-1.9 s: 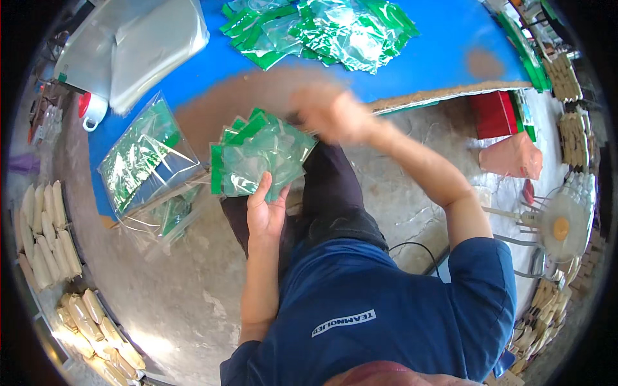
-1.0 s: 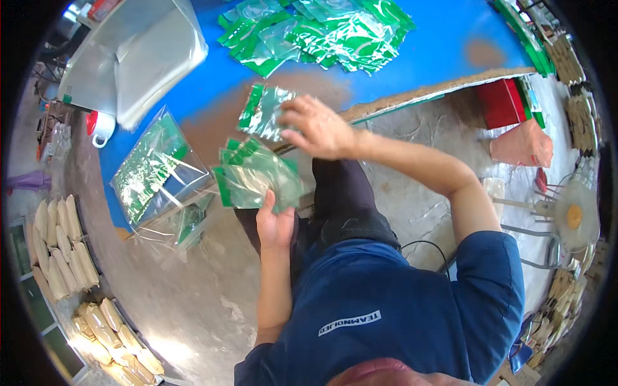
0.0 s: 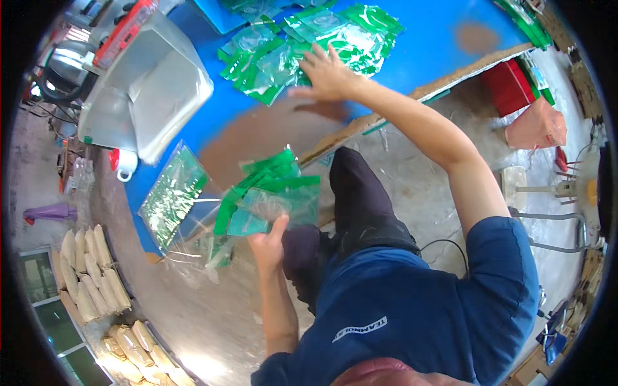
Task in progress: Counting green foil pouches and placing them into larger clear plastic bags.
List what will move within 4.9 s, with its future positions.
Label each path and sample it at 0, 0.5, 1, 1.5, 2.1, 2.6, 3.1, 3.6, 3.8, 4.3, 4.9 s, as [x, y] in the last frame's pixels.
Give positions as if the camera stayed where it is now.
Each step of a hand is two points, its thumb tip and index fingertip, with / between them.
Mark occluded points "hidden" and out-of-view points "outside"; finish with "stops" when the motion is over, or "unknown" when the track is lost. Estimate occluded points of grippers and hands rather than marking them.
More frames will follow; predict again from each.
stack of green foil pouches: [268, 196] [279, 212] [258, 205] [256, 200] [260, 200] [259, 213] [250, 198] [255, 215] [268, 194] [262, 218] [271, 204]
left hand: [289, 217]/[272, 200] [289, 226]/[272, 202] [269, 220]/[260, 204] [267, 212]/[261, 201] [269, 217]/[268, 199] [268, 237]/[267, 216] [264, 214]/[261, 194] [266, 238]/[268, 204] [273, 217]/[275, 199] [269, 242]/[271, 210] [276, 226]/[274, 204]
right hand: [291, 97]/[298, 66] [281, 160]/[280, 162] [290, 129]/[278, 106] [264, 130]/[257, 112] [288, 167]/[266, 166] [272, 151]/[252, 138] [247, 132]/[249, 117] [278, 181]/[271, 174] [268, 108]/[270, 86] [291, 171]/[283, 156] [309, 64]/[323, 34]

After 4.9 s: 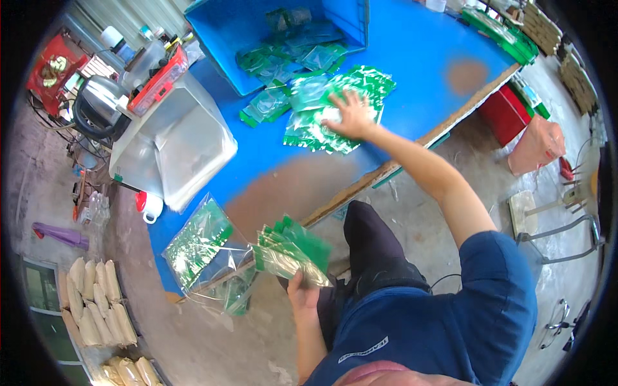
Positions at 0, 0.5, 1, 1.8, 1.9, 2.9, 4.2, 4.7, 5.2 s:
stack of green foil pouches: [292, 253] [282, 254] [290, 261] [330, 249] [320, 247] [282, 261] [294, 252] [283, 254] [276, 247]
left hand: [297, 272]/[295, 253] [289, 277]/[290, 252] [301, 280]/[293, 259] [327, 278]/[317, 253] [326, 277]/[315, 252] [292, 284]/[288, 265] [299, 275]/[295, 253] [286, 272]/[288, 255] [279, 263]/[285, 245]
right hand: [322, 124]/[332, 94] [307, 163]/[305, 157] [316, 201]/[303, 195] [301, 177]/[300, 168] [296, 157]/[298, 141] [308, 219]/[313, 205] [340, 201]/[330, 199] [327, 190]/[310, 179] [314, 272]/[296, 258]

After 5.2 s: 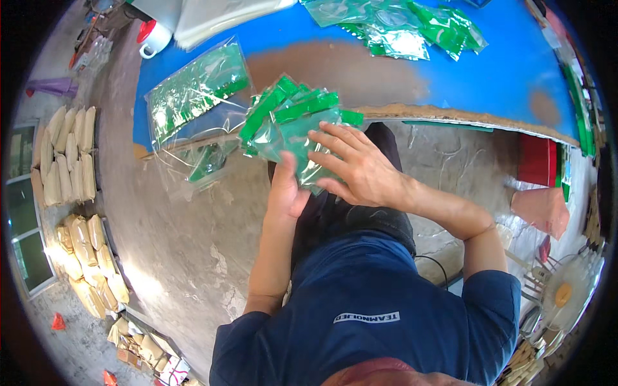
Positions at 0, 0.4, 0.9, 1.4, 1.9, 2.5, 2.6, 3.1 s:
stack of green foil pouches: [293, 128] [303, 142] [294, 129] [278, 133] [262, 145] [291, 53] [303, 58] [301, 60]
green foil pouch: hidden [339, 9] [339, 9] [288, 80] hidden hidden hidden hidden
left hand: [287, 148]/[302, 131] [311, 168]/[302, 141] [299, 156]/[296, 136] [288, 155]/[286, 134] [270, 175]/[258, 148] [300, 94]/[289, 61] [305, 93]/[284, 52] [314, 91]/[268, 39]
right hand: [325, 178]/[314, 151] [363, 74]/[378, 49] [335, 71]/[327, 56] [322, 97]/[311, 88] [372, 93]/[360, 74] [321, 98]/[332, 26] [318, 98]/[330, 32] [313, 95]/[324, 42]

